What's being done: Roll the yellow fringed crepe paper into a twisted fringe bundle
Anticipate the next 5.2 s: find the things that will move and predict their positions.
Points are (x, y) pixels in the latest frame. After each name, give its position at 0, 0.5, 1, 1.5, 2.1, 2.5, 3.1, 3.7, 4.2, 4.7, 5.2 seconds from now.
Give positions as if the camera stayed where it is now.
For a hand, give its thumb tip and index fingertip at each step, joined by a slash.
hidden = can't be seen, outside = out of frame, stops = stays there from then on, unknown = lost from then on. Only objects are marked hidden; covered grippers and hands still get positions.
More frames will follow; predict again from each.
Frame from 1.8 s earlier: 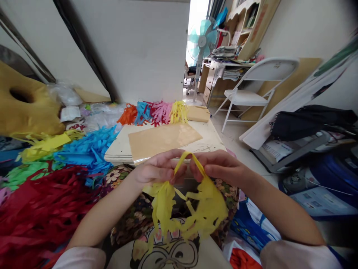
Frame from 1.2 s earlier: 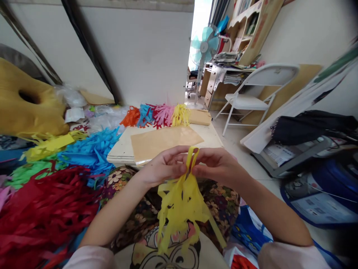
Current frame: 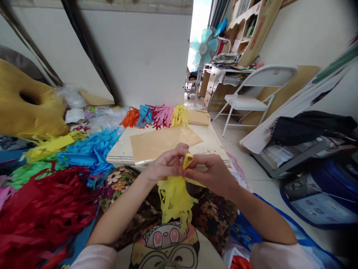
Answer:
yellow fringed crepe paper bundle: (177, 191) (197, 198) (197, 201) (178, 195) (161, 176) (164, 172) (160, 166) (164, 161) (166, 179) (190, 194) (194, 198)
left hand: (184, 172)/(189, 159) (181, 172)/(177, 176) (173, 180)/(174, 182) (160, 184)/(164, 180) (113, 120)/(113, 122) (117, 127)/(116, 126) (110, 123)/(109, 124) (144, 141)/(147, 139) (154, 156)/(155, 154) (170, 160)/(168, 161) (175, 163)/(175, 159)
right hand: (181, 170)/(184, 174) (190, 178)/(192, 183) (190, 180)/(196, 185) (174, 189)/(171, 190) (164, 173)/(163, 176) (168, 171)/(163, 172) (167, 167)/(164, 169) (160, 149)/(158, 151) (163, 156)/(163, 156) (181, 163)/(180, 164) (183, 163)/(181, 164)

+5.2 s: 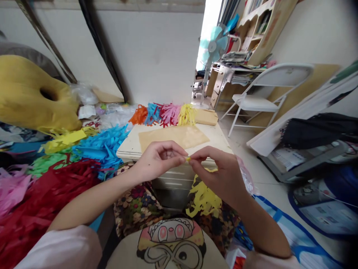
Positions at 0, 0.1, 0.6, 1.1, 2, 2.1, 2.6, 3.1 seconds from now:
yellow fringed crepe paper bundle: (205, 194) (206, 195) (212, 202) (214, 203) (212, 199) (212, 200) (211, 199) (207, 200)
left hand: (186, 160)/(186, 156) (186, 160)/(187, 157) (187, 163)/(187, 157) (188, 166)/(190, 164) (187, 166)/(189, 163) (187, 166)/(189, 163) (186, 166)/(189, 163) (185, 167)/(187, 164)
right hand: (194, 160)/(192, 160) (193, 160)/(191, 161) (194, 163)/(193, 166) (197, 166)/(194, 158) (195, 165)/(200, 162) (194, 165)/(200, 162) (192, 164)/(204, 159) (191, 166)/(203, 162)

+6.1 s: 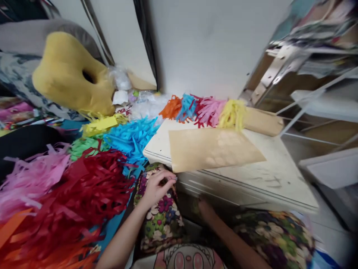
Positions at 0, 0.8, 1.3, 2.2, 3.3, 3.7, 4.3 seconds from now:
yellow fringed crepe paper bundle: hidden outside outside outside (230, 247) (223, 238) (223, 241)
left hand: (174, 180)/(176, 179) (223, 218)/(215, 203) (222, 214)/(218, 202) (222, 223)/(214, 206) (203, 200)/(199, 189) (209, 206)/(204, 194) (212, 209)/(205, 197)
right hand: (190, 203)/(190, 197) (238, 211)/(235, 198) (236, 222)/(232, 198) (234, 214)/(228, 186) (212, 200)/(209, 199) (210, 197)/(207, 194) (215, 202)/(214, 205)

